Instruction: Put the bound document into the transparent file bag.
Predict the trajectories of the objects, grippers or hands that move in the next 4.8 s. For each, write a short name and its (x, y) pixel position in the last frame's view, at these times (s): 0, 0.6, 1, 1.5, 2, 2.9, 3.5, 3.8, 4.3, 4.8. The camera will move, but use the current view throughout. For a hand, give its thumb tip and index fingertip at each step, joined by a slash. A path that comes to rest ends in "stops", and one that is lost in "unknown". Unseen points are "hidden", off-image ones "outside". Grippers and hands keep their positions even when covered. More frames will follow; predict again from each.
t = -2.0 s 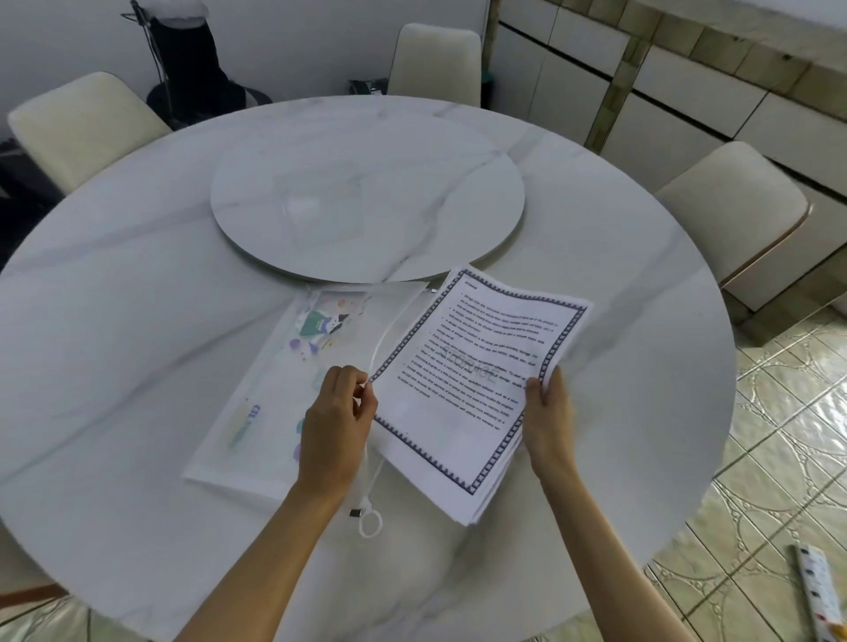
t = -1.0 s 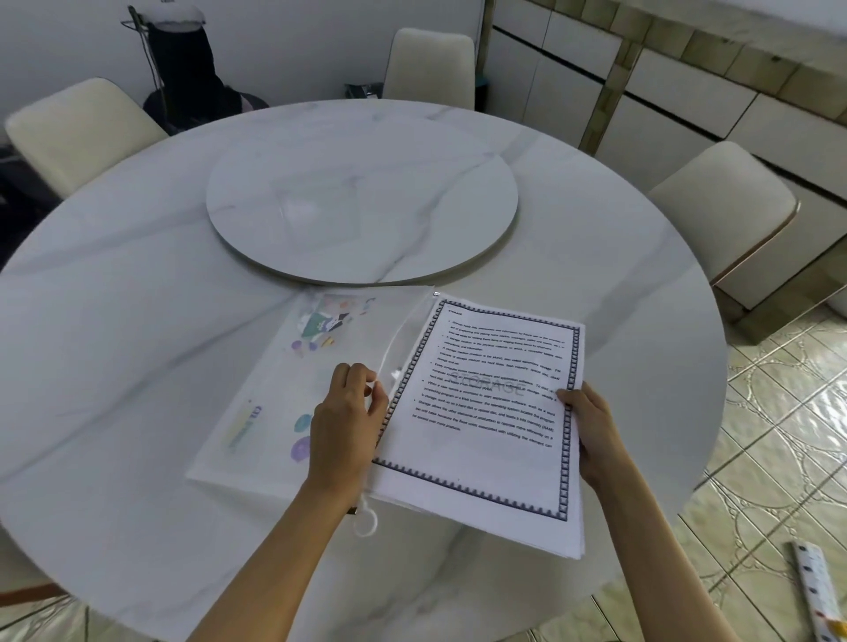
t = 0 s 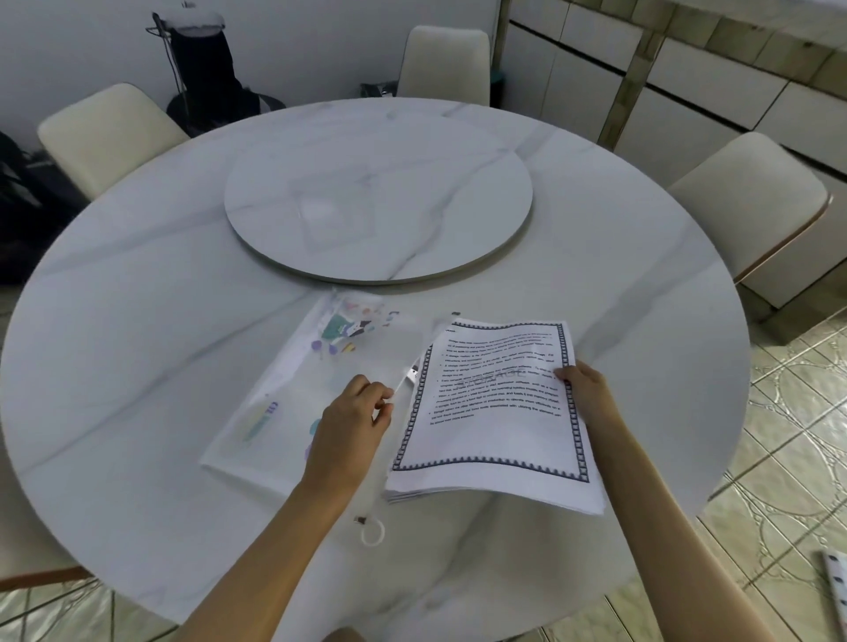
bound paper document with patterned border: (496, 404) (465, 416) (464, 401) (458, 409) (452, 410) (404, 405) (357, 391) (338, 395) (328, 401) (308, 374)
transparent zip file bag with cartoon print: (327, 404) (328, 396) (331, 392) (319, 400) (317, 400) (363, 405) (348, 404) (335, 404) (329, 407) (306, 378)
left hand: (387, 403)/(390, 394) (398, 394)/(397, 385) (400, 395)/(399, 391) (393, 408)/(393, 401) (392, 418)/(392, 407) (430, 399)/(429, 388) (412, 395)/(407, 391) (395, 403)/(389, 391) (393, 416)/(388, 405) (339, 429)/(340, 401)
right hand: (557, 375)/(544, 368) (522, 396)/(511, 380) (515, 382)/(505, 360) (510, 389)/(499, 367) (499, 398)/(490, 381) (480, 374)/(465, 369) (414, 385)/(398, 386) (465, 398)/(457, 389) (429, 384)/(410, 394) (387, 346)/(380, 350)

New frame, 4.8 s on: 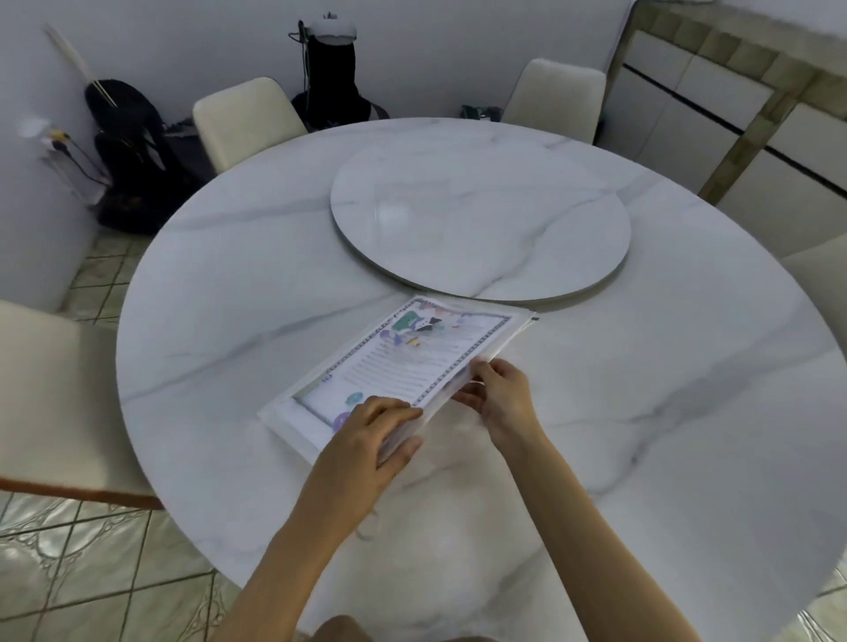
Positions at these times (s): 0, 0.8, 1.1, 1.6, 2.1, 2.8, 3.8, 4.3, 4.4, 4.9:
bound paper document with patterned border: (397, 373) (403, 334) (393, 374) (401, 385) (406, 383) (413, 370) (387, 416) (382, 447) (386, 460) (375, 441)
transparent zip file bag with cartoon print: (394, 377) (403, 333) (394, 374) (401, 385) (406, 383) (413, 372) (387, 420) (382, 454) (389, 467) (378, 448)
left hand: (427, 436)/(425, 407) (354, 401)/(351, 387) (392, 406)/(388, 401) (405, 425)/(400, 416) (422, 416)/(416, 408) (321, 387)/(319, 391) (440, 533)/(435, 520) (276, 448)/(255, 435) (280, 444)/(259, 431) (271, 434)/(267, 406)
right hand: (472, 364)/(463, 366) (481, 312)/(473, 304) (400, 433)/(394, 408) (447, 412)/(439, 405) (445, 410)/(442, 409) (531, 365)/(524, 369) (470, 407)/(457, 395) (455, 405)/(437, 395) (454, 411)/(437, 410) (451, 385)/(445, 378)

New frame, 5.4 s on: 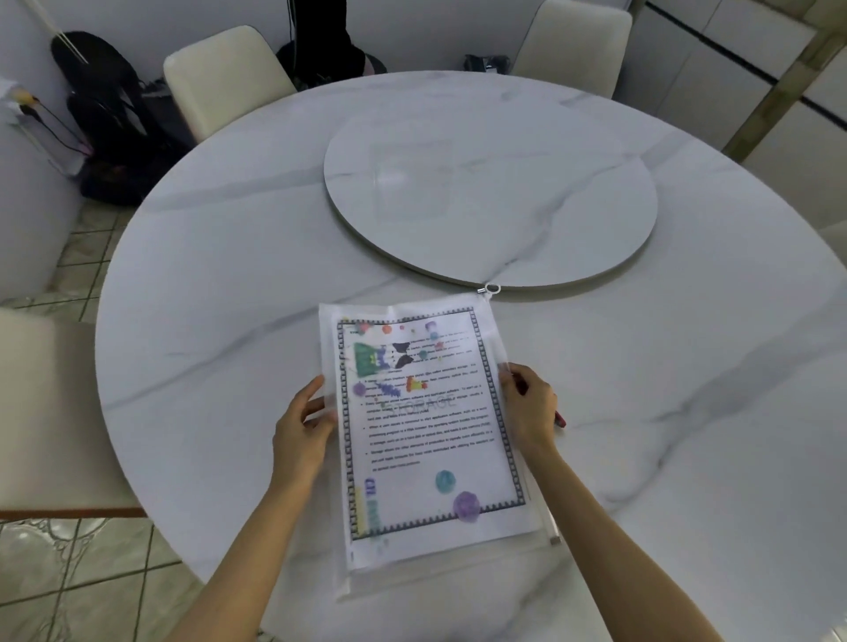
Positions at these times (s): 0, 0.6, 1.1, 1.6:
bound paper document with patterned border: (426, 424) (506, 430) stops
transparent zip file bag with cartoon print: (430, 433) (510, 440) stops
small red stapler: (557, 417) (557, 417) (723, 449) (737, 476)
left hand: (338, 407)/(325, 373) (425, 400)/(411, 369) (432, 461)/(428, 420) (431, 490)/(421, 457)
right hand: (507, 367)/(500, 365) (601, 399)/(590, 387) (641, 443)/(654, 415) (653, 448)/(664, 436)

